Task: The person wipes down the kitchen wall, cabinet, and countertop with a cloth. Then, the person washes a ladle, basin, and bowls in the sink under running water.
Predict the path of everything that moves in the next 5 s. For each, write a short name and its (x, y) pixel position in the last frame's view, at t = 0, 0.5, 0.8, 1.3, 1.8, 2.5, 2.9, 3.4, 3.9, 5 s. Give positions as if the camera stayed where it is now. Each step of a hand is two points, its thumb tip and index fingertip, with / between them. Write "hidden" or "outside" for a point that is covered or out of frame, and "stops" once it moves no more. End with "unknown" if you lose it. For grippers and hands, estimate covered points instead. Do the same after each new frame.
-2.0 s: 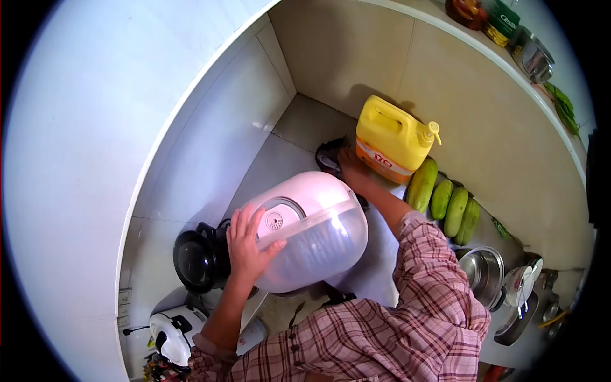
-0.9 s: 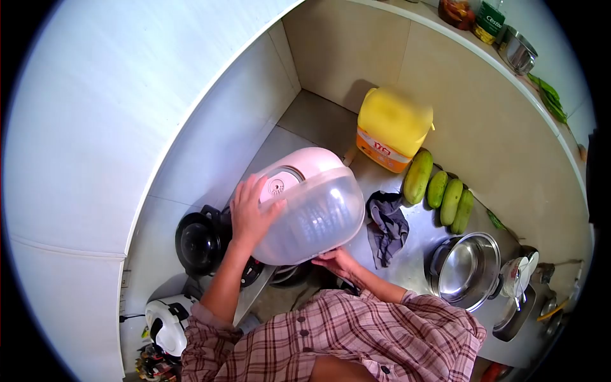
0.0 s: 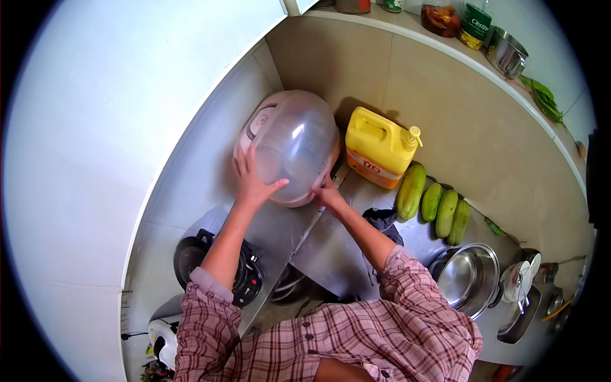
gray cleaning cloth: (381, 227) (380, 246) (368, 250) (328, 235) (229, 217) (292, 251) (230, 220) (342, 216) (376, 275) (384, 206)
yellow detergent jug: (379, 147) (379, 147) (379, 147) (379, 147) (379, 147) (379, 147) (379, 147) (379, 147) (379, 147) (316, 229)
left hand: (284, 180)/(250, 145) (277, 169)/(247, 133) (276, 194)/(253, 168) (296, 320)/(294, 307) (284, 329)/(281, 318) (277, 339)/(275, 330) (283, 339)/(280, 331) (288, 327)/(286, 317) (323, 227)/(327, 202) (293, 219)/(292, 212)
right hand: (312, 184)/(324, 168) (352, 217)/(355, 198) (364, 256)/(357, 243) (322, 250)/(319, 229) (237, 223)/(228, 215) (306, 260)/(294, 258) (236, 234)/(224, 226) (349, 224)/(339, 211) (367, 290)/(363, 275) (368, 214)/(369, 200)

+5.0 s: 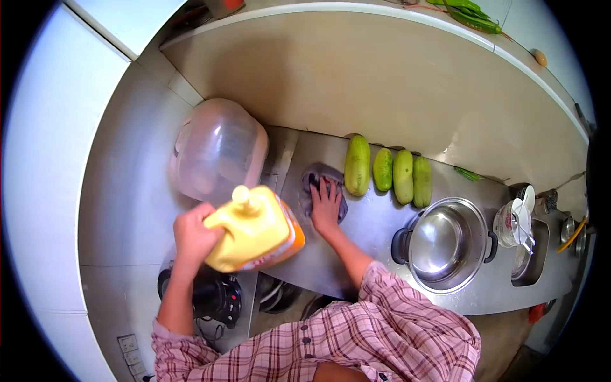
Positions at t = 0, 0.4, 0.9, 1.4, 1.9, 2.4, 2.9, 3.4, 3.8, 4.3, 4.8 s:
gray cleaning cloth: (324, 189) (316, 144) (310, 143) (327, 170) (352, 240) (328, 187) (330, 205) (367, 224) (359, 226) (351, 182) (358, 206)
yellow detergent jug: (253, 231) (246, 263) (252, 255) (254, 241) (282, 165) (291, 137) (295, 136) (289, 131) stops
large thick cucumber: (357, 165) (357, 165) (357, 165) (357, 165) (357, 165) (357, 165) (357, 165) (357, 165) (359, 164) (302, 212) (310, 216)
left hand: (216, 226)/(213, 220) (215, 275)/(209, 267) (227, 268)/(222, 259) (223, 248)/(218, 238) (254, 154)/(255, 145) (269, 117)/(272, 110) (275, 113)/(277, 107) (344, 161)/(339, 149) (372, 169)/(350, 164) (302, 228)/(300, 211) (311, 228)/(303, 209)
right hand: (317, 201)/(313, 187) (304, 153)/(298, 138) (299, 152)/(301, 140) (315, 184)/(323, 169) (342, 245)/(344, 232) (316, 178)/(330, 153) (320, 218)/(331, 193) (362, 228)/(364, 217) (344, 239)/(345, 225) (343, 186)/(350, 175) (341, 218)/(346, 203)

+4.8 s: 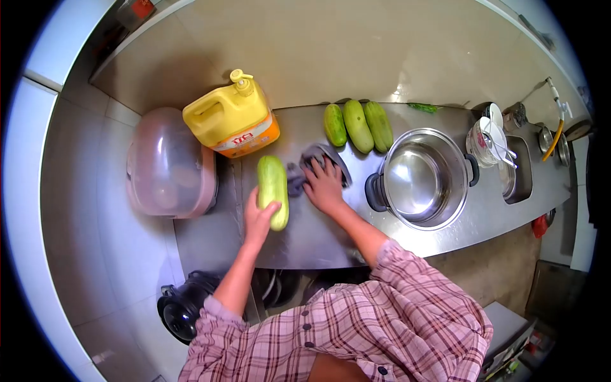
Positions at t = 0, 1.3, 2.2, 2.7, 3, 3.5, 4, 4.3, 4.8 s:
gray cleaning cloth: (320, 168) (387, 242) (466, 199) (419, 221) (421, 171) (415, 161) (416, 143) (396, 119) (377, 112)
large thick cucumber: (273, 192) (297, 128) stops
short green cucumber: (334, 125) (334, 125) (334, 125) (334, 125) (334, 125) (334, 125) (334, 125) (324, 120) (347, 104)
pale green cucumber: (358, 126) (358, 126) (358, 126) (358, 126) (358, 126) (358, 126) (355, 126) (340, 126) (342, 124)
long green cucumber: (379, 126) (379, 126) (379, 126) (379, 126) (379, 126) (379, 126) (380, 133) (367, 140) (368, 141)
steel pot with black handles: (423, 179) (423, 179) (425, 185) (357, 216) (323, 223) stops
left hand: (277, 204)/(263, 187) (337, 198)/(333, 196) (383, 198)/(376, 201) (303, 226)/(298, 231) (268, 225)/(263, 230) (354, 125)/(345, 107) (391, 135)/(387, 121) (376, 146)/(373, 130) (379, 156)/(376, 133)
right hand: (307, 186)/(306, 169) (389, 258)/(386, 243) (462, 205)/(466, 195) (411, 243)/(404, 231) (415, 187)/(410, 170) (409, 175)/(403, 160) (411, 149)/(411, 138) (393, 123)/(393, 115) (371, 118)/(361, 110)

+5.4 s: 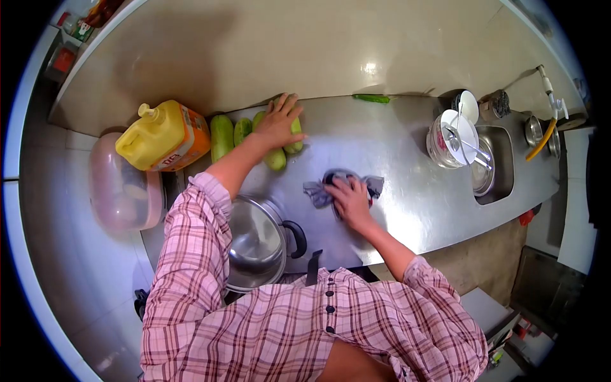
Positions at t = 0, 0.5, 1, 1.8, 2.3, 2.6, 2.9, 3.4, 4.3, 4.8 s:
gray cleaning cloth: (342, 188) (334, 159) (270, 172) (353, 154) (400, 131) (401, 117) (365, 117) (369, 53) (346, 52) outside
pale green cucumber: (270, 143) (267, 141) (269, 125) (270, 126) (262, 129) stops
green chili pepper: (372, 97) (372, 97) (372, 97) (372, 97) (373, 99) (353, 124) (312, 112) (326, 123) (319, 115) (319, 115)
left hand: (304, 135)/(300, 108) (261, 167)/(291, 135) (260, 147)/(294, 128) (265, 140)/(297, 127) (353, 110)/(366, 97) (350, 124)/(352, 115) (316, 121)/(312, 107) (323, 134)/(322, 124) (288, 216)/(280, 193) (315, 262)/(313, 239)
right hand: (339, 200)/(330, 186) (325, 175)/(316, 166) (258, 187)/(245, 183) (347, 163)/(340, 149) (389, 135)/(392, 120) (394, 113)/(402, 103) (349, 115)/(353, 104) (375, 61)/(380, 33) (346, 60)/(334, 50) outside

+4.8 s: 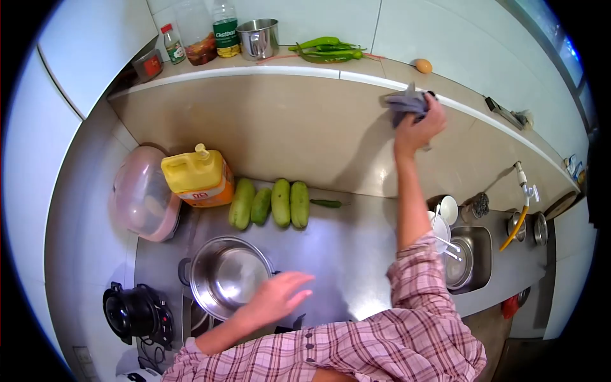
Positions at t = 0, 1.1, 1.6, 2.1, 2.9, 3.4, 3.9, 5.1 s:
gray cleaning cloth: (409, 107) (454, 153) (426, 133) (487, 194) (397, 296) (424, 242) (417, 216) (475, 299)
stack of white bowls with spoons: (437, 233) (437, 233) (437, 233) (438, 234) (395, 221) (367, 217) stops
left hand: (309, 294)/(312, 279) (338, 302)/(342, 289) (410, 248)/(388, 237) (435, 232)/(417, 228) (378, 234)/(376, 223) (356, 231)/(351, 219) (352, 218)/(341, 221) (443, 229)/(427, 227)
right hand: (416, 111)/(429, 94) (457, 154)/(456, 148) (420, 134)/(421, 125) (489, 192)/(489, 185) (389, 300)/(390, 288) (423, 247)/(424, 235) (403, 222)/(407, 207) (471, 306)/(477, 297)

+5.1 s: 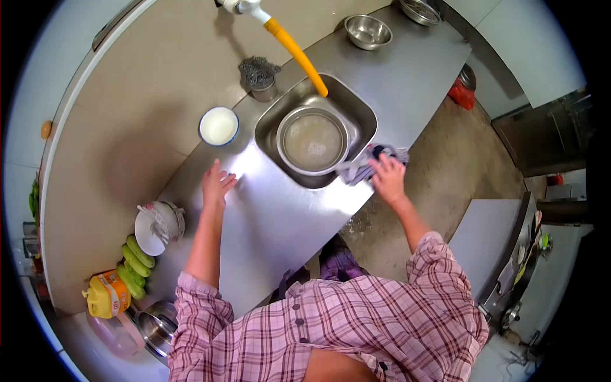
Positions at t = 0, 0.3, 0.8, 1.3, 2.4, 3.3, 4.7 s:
gray cleaning cloth: (372, 164) (400, 109) (273, 203) (214, 142) (222, 96) (186, 21) (205, 115)
white bowl with blue rim: (219, 126) (218, 126) (205, 145) (190, 190) (211, 182) stops
left hand: (218, 160)/(216, 167) (216, 133)/(220, 147) (211, 157)/(211, 155) (197, 204)/(188, 199) (217, 189)/(208, 188) (253, 216)/(234, 216) (253, 214)/(232, 213)
right hand: (376, 175)/(372, 160) (393, 106)/(398, 97) (278, 220)/(266, 211) (214, 163)/(204, 159) (225, 94)/(220, 79) (188, 24)/(184, 1) (207, 132)/(196, 135)

